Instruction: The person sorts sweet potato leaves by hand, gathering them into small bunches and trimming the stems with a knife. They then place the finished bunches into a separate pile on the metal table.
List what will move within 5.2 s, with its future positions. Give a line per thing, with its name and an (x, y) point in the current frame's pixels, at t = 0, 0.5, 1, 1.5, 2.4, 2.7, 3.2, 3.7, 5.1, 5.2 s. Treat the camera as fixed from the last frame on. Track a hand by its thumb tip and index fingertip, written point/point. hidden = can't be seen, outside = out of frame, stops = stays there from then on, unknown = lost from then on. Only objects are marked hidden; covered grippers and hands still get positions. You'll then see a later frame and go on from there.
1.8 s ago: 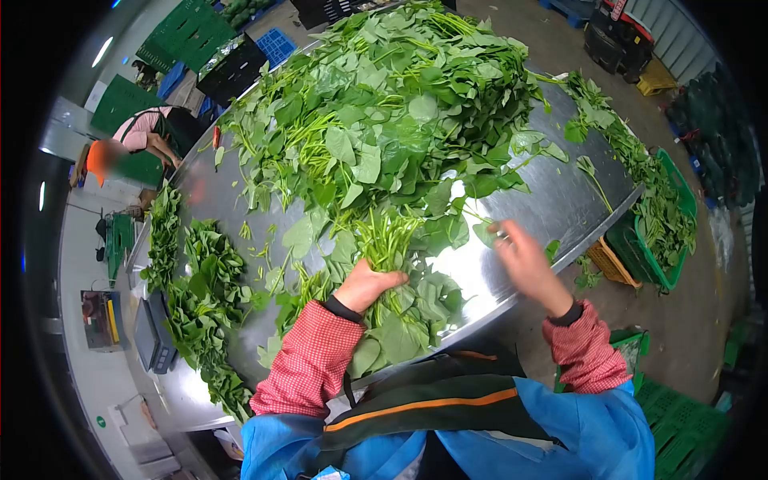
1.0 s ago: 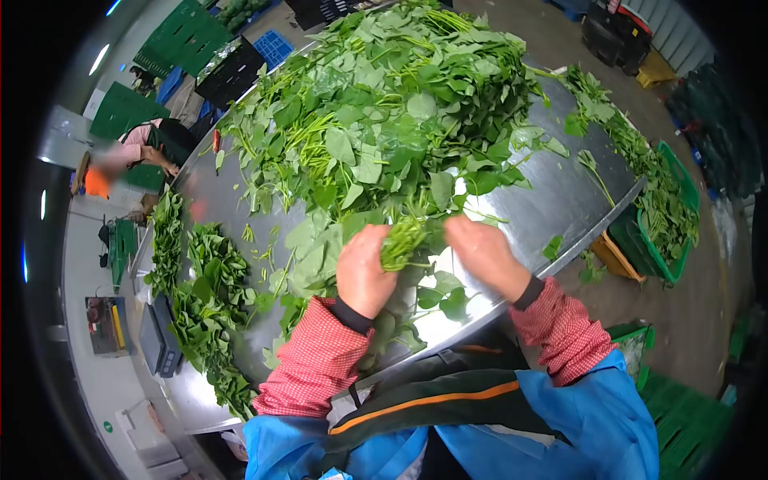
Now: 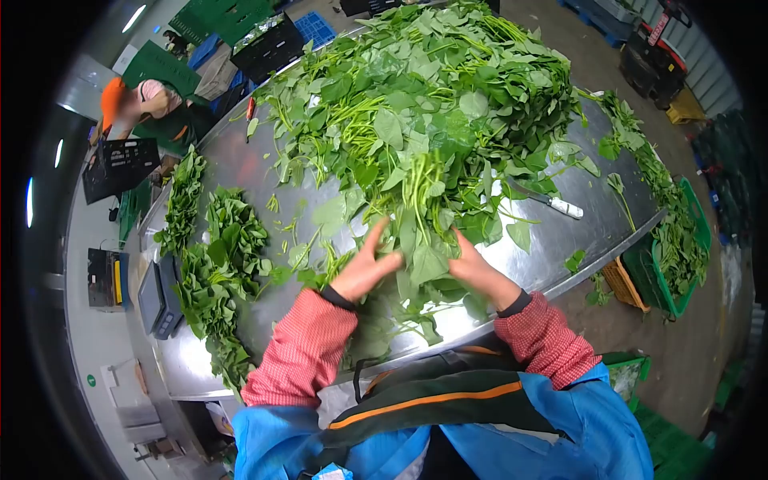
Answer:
large bunch of sweet potato leaves: (419, 228) (420, 235) (398, 254) (377, 267) (373, 278) (360, 281) (381, 276) (384, 276) (407, 279) (409, 272)
left hand: (403, 260)/(383, 217) (416, 279)/(384, 231) (381, 286)/(388, 272) (362, 307)/(373, 297) (351, 318)/(363, 321) (345, 319)/(358, 322) (358, 318)/(373, 306) (375, 317)/(387, 301) (388, 321)/(380, 278) (387, 314)/(376, 272)
right hand: (426, 258)/(425, 227) (411, 291)/(410, 278) (467, 258)/(468, 250) (432, 222)/(434, 213) (417, 257)/(418, 203) (500, 176)/(490, 189) (428, 208)/(432, 211) (421, 234)/(433, 227) (487, 190)/(496, 184) (470, 217)/(475, 189)

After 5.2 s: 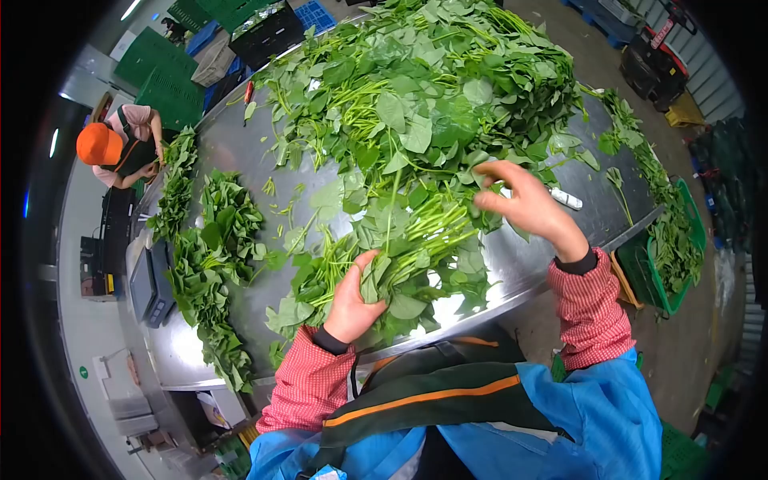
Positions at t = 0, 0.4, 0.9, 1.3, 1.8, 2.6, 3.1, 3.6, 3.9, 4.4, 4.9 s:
large bunch of sweet potato leaves: (410, 254) (410, 252) (350, 247) (332, 242) (360, 250) (323, 249) (375, 237) (403, 242) (421, 249) (446, 222) (411, 234)
left hand: (387, 298)/(377, 254) (380, 289)/(385, 245) (349, 275)/(356, 262) (318, 264)/(326, 246) (353, 280)/(355, 262) (301, 278)/(323, 250) (348, 284)/(360, 269) (403, 297)/(379, 256) (404, 298)/(383, 253) (428, 278)/(410, 221) (369, 263)/(408, 269)
right hand: (476, 199)/(481, 172) (446, 246)/(444, 231) (481, 207)/(492, 187) (434, 244)/(426, 243) (431, 203)/(425, 220) (445, 265)/(463, 249) (450, 163)/(432, 175) (418, 214)/(399, 194) (410, 200)/(412, 188) (439, 157)/(439, 159) (404, 292)/(386, 287)

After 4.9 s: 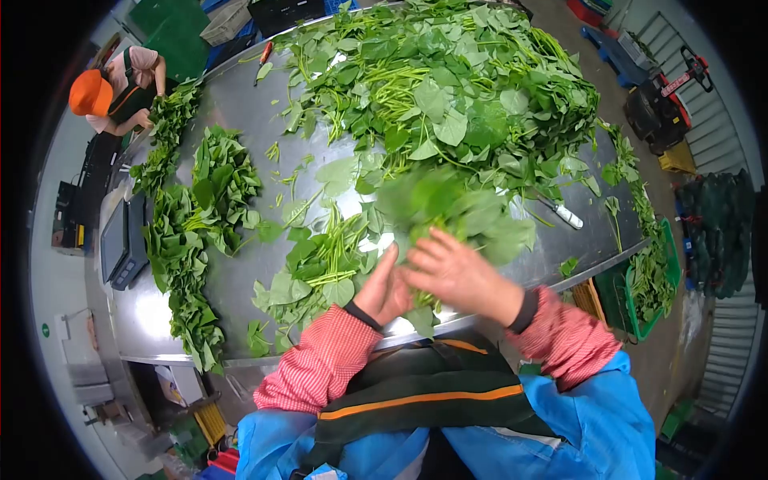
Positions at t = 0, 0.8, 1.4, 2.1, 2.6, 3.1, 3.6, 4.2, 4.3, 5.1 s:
large bunch of sweet potato leaves: (446, 222) (429, 243) (427, 246) (422, 244) (425, 241) (435, 233) (423, 234) (432, 234) (430, 234) (430, 228)
left hand: (392, 246)/(429, 258) (419, 284)/(429, 282) (426, 296)/(430, 286) (437, 286)/(443, 277) (434, 282)/(441, 278) (430, 271)/(439, 280) (431, 278)/(436, 276) (426, 279)/(434, 279) (425, 280)/(431, 276) (424, 272)/(433, 268)
right hand: (430, 280)/(412, 272) (459, 277)/(450, 287) (436, 286)/(435, 287) (445, 288)/(448, 287) (448, 276)/(452, 279) (461, 261)/(466, 269) (433, 342)/(439, 335) (447, 266)/(456, 267) (439, 276)/(446, 276) (440, 255)/(434, 255)

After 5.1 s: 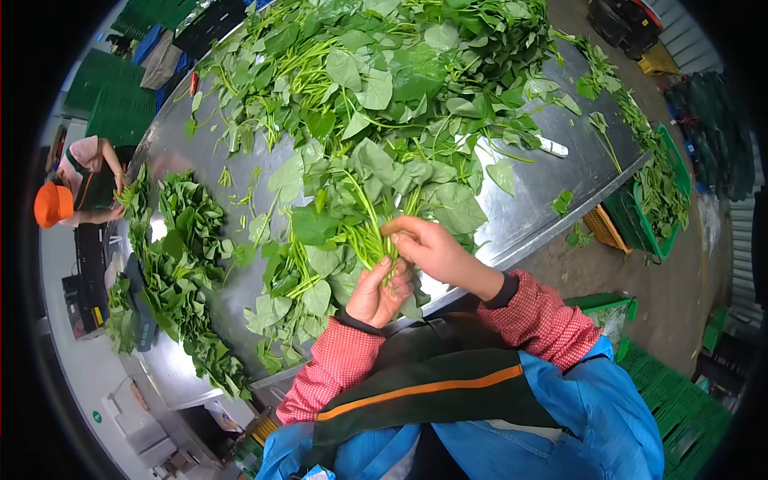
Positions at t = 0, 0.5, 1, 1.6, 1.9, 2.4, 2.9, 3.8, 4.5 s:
large bunch of sweet potato leaves: (378, 210) (378, 209) (372, 208) (364, 205) (364, 199) (358, 206) (383, 217) (389, 217) (390, 213)
left hand: (385, 260)/(394, 253) (386, 250)/(397, 251) (373, 249)/(379, 270) (370, 243)/(376, 261) (361, 249)/(372, 260) (371, 253)/(383, 259) (393, 259)/(412, 251) (401, 270)/(403, 259) (401, 267)/(410, 266)
right hand: (392, 240)/(388, 240) (390, 311)/(399, 305) (409, 198)/(416, 217) (439, 248)/(426, 265) (408, 213)/(415, 226) (393, 250)/(399, 246) (420, 236)/(411, 253) (417, 253)/(418, 257) (408, 250)/(407, 253)

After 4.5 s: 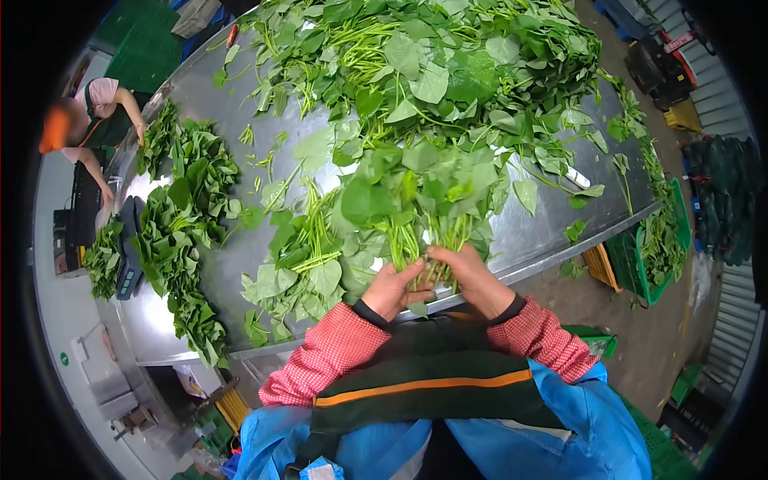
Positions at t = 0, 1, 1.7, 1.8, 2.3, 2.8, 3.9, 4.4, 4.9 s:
large bunch of sweet potato leaves: (420, 206) (417, 204) (505, 127) (508, 133) (426, 209) (428, 197) (407, 208) (415, 208) (348, 171)
left hand: (421, 261)/(428, 261) (410, 260)/(413, 256) (390, 250)/(396, 249) (392, 244)/(400, 241) (423, 260)/(426, 257) (428, 296)/(426, 305) (429, 251)/(447, 239) (438, 249)/(442, 241) (271, 191)/(266, 154)
right hand: (430, 245)/(427, 248) (436, 232)/(429, 236) (509, 178)/(502, 181) (502, 185)/(496, 187) (426, 244)/(421, 250) (422, 232)/(417, 227) (449, 224)/(458, 223) (447, 238)/(454, 243) (461, 377)/(442, 351)

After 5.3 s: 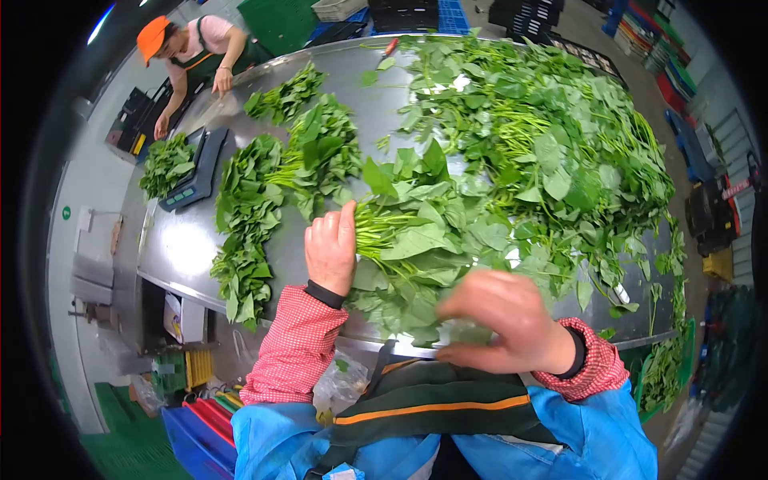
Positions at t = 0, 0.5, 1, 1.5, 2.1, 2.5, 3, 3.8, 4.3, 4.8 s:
white-handled knife: (618, 290) (618, 290) (618, 290) (618, 290) (618, 290) (618, 290) (618, 290) (617, 285) (579, 298) (507, 265)
large bunch of sweet potato leaves: (408, 230) (363, 264) (310, 93) (323, 114) (332, 95) stops
small bunch of sweet potato leaves: (390, 300) (390, 300) (390, 300) (390, 300) (390, 300) (419, 271) (417, 279) (413, 274) (470, 294) (482, 300)
left hand: (345, 230)/(350, 200) (280, 264)/(276, 247) (288, 278)/(271, 257) (301, 264)/(295, 247) (377, 261)/(375, 226) (408, 281)/(408, 266) (436, 237)/(412, 220) (450, 262)/(452, 247) (509, 277)/(504, 282) (528, 286)/(527, 276)
right hand: (439, 355)/(442, 308) (320, 280)/(293, 238) (276, 97)/(246, 82) (299, 107)/(296, 93) (461, 249)/(475, 258) (440, 271)/(440, 264) (437, 257)/(435, 260) (608, 285)/(610, 280) (590, 302)/(595, 294) (537, 285)/(544, 284)

